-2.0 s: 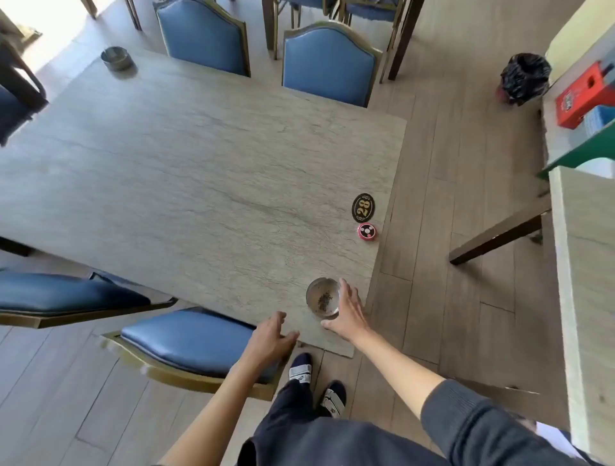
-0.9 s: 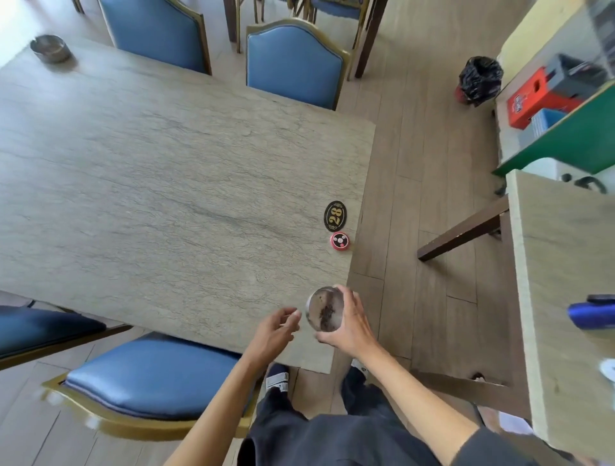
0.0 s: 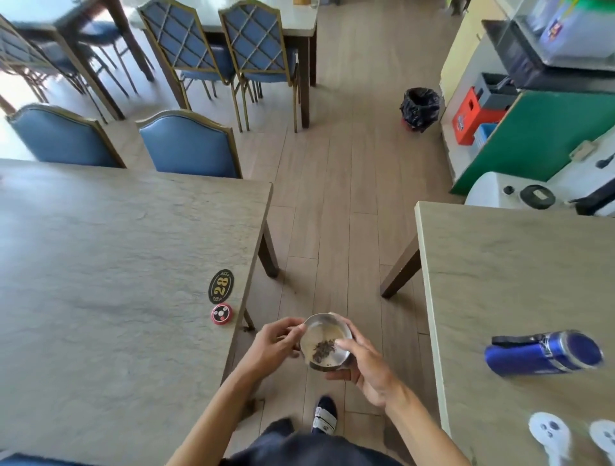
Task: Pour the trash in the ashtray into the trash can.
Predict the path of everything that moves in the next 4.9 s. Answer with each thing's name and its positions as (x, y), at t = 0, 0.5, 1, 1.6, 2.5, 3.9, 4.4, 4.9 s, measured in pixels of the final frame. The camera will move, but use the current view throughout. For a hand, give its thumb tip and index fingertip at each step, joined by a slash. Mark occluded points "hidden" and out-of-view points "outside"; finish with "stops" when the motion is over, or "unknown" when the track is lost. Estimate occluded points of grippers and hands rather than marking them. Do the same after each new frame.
round metal ashtray: (326, 341) (372, 246) (391, 148) (428, 71) (439, 21) (439, 58) (431, 91) (430, 92)
left hand: (304, 328)/(311, 327) (328, 239)/(334, 243) (349, 153)/(351, 156) (389, 82)/(389, 88) (409, 25)/(410, 31) (420, 62)/(419, 66) (415, 87)/(414, 87) (413, 90)/(411, 91)
right hand: (334, 341)/(327, 321) (378, 253)/(376, 232) (392, 155)/(397, 142) (424, 77)/(430, 69) (431, 17)/(442, 26) (433, 57)/(443, 58) (425, 95)/(435, 89) (425, 97)/(433, 89)

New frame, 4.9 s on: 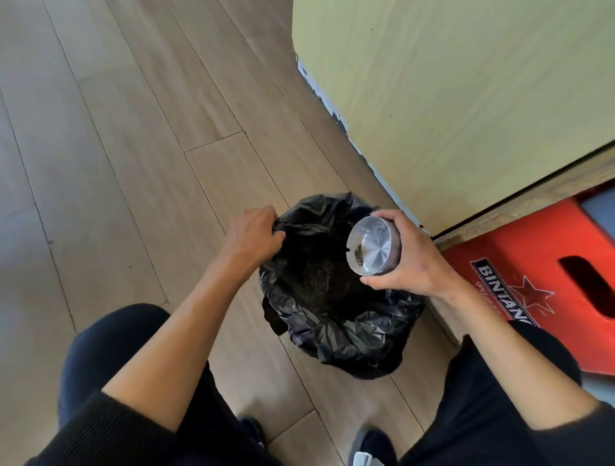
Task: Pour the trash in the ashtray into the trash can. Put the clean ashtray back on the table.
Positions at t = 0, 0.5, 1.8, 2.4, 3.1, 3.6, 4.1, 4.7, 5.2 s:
round metal ashtray: (373, 246) (376, 247) (344, 263) (347, 272) (372, 270) (371, 258) (365, 266) (457, 421) hidden
left hand: (279, 230)/(272, 226) (282, 230)/(273, 225) (278, 233)/(271, 230) (280, 233)/(270, 229) (280, 234)/(269, 229) (350, 243)/(344, 245) (350, 257)/(351, 242) (379, 429)/(374, 391) unknown
right hand: (363, 283)/(373, 218) (368, 284)/(370, 216) (339, 303)/(342, 237) (342, 308)/(350, 244) (354, 306)/(382, 244) (350, 296)/(387, 240) (339, 301)/(375, 240) outside/(442, 321) unknown

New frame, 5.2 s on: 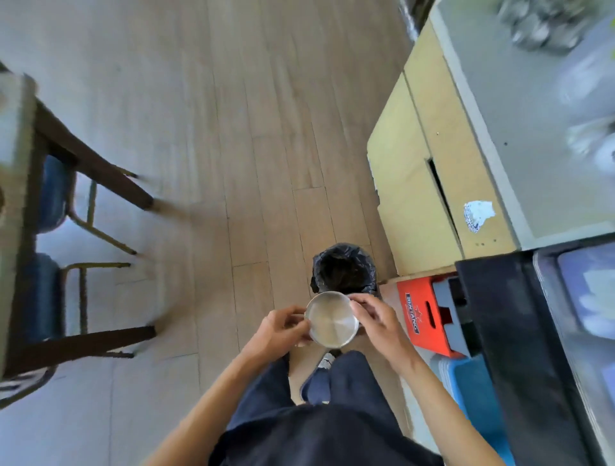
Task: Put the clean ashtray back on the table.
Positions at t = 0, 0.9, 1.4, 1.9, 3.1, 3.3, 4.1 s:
round metal ashtray: (332, 320) outside outside outside hidden hidden hidden
left hand: (308, 325)/(311, 318) outside outside outside unknown
right hand: (352, 305)/(344, 301) outside outside unknown

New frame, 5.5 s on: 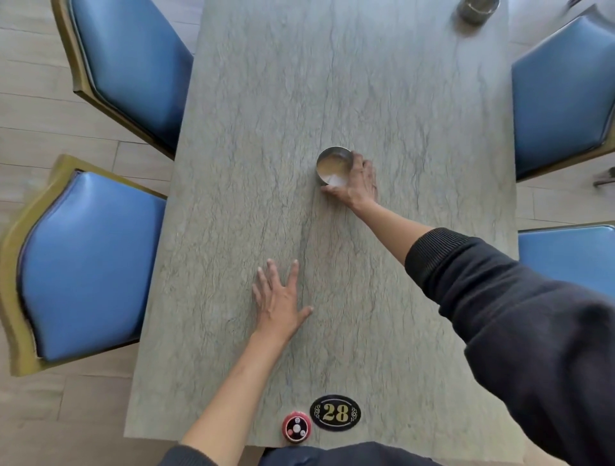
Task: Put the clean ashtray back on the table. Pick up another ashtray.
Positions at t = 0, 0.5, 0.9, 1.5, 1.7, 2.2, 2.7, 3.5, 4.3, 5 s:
left hand: (313, 305)/(292, 259) (312, 300)/(291, 260) (321, 307)/(305, 278) (498, 425)/(480, 386) outside/(568, 446) outside outside outside (600, 20)/(563, 22) outside
right hand: (321, 188)/(355, 153) (319, 186)/(359, 149) (372, 247)/(397, 228) (563, 432)/(565, 409) outside outside outside outside outside outside

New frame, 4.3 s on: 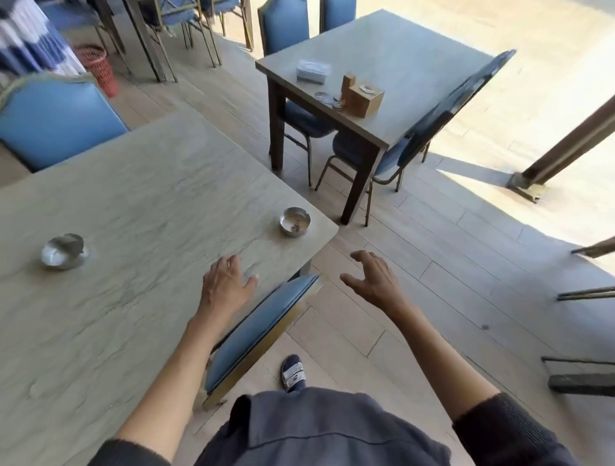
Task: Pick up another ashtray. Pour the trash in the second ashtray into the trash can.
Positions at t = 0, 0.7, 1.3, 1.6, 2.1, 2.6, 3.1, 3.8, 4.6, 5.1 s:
round metal ashtray: (295, 222) (295, 221) (294, 222) (283, 224) (253, 315) outside outside hidden hidden hidden
left hand: (254, 276)/(237, 259) (310, 232)/(276, 210) (317, 218)/(284, 209) (310, 215)/(265, 210) (296, 291)/(222, 308) outside outside unknown
right hand: (342, 275)/(353, 256) (343, 224)/(345, 218) (330, 197)/(328, 202) (291, 188)/(290, 209) (250, 284)/(257, 305) outside outside unknown

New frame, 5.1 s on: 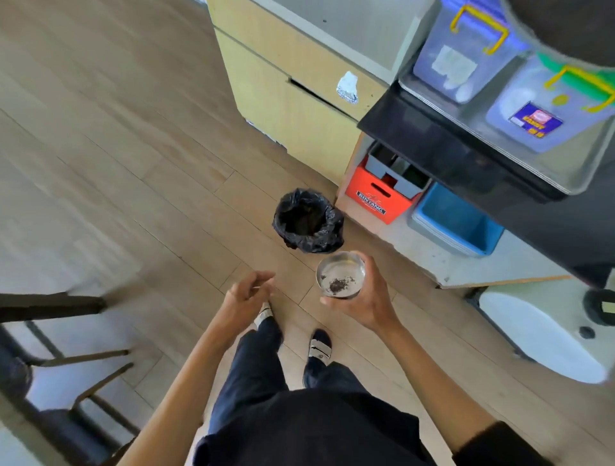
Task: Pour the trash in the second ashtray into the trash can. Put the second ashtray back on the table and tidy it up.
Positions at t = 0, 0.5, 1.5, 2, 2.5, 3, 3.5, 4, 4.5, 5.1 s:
round metal ashtray: (341, 275) (307, 194) (308, 217) (306, 216) (306, 217) (304, 219) (307, 214) (306, 198) (329, 181) (355, 190)
left hand: (272, 282)/(276, 279) (263, 203)/(265, 206) (281, 228)/(278, 233) (281, 227)/(279, 232) (281, 227)/(278, 232) (282, 227)/(279, 233) (280, 229)/(275, 236) (295, 191)/(298, 198) (315, 186)/(322, 169) (337, 186)/(356, 171)
right hand: (324, 300)/(348, 256) (291, 209)/(314, 184) (299, 224)/(313, 213) (297, 221)/(314, 213) (298, 223)/(313, 214) (295, 219)/(312, 219) (297, 217)/(312, 213) (294, 210)/(312, 191) (322, 200)/(338, 166) (378, 225)/(391, 221)

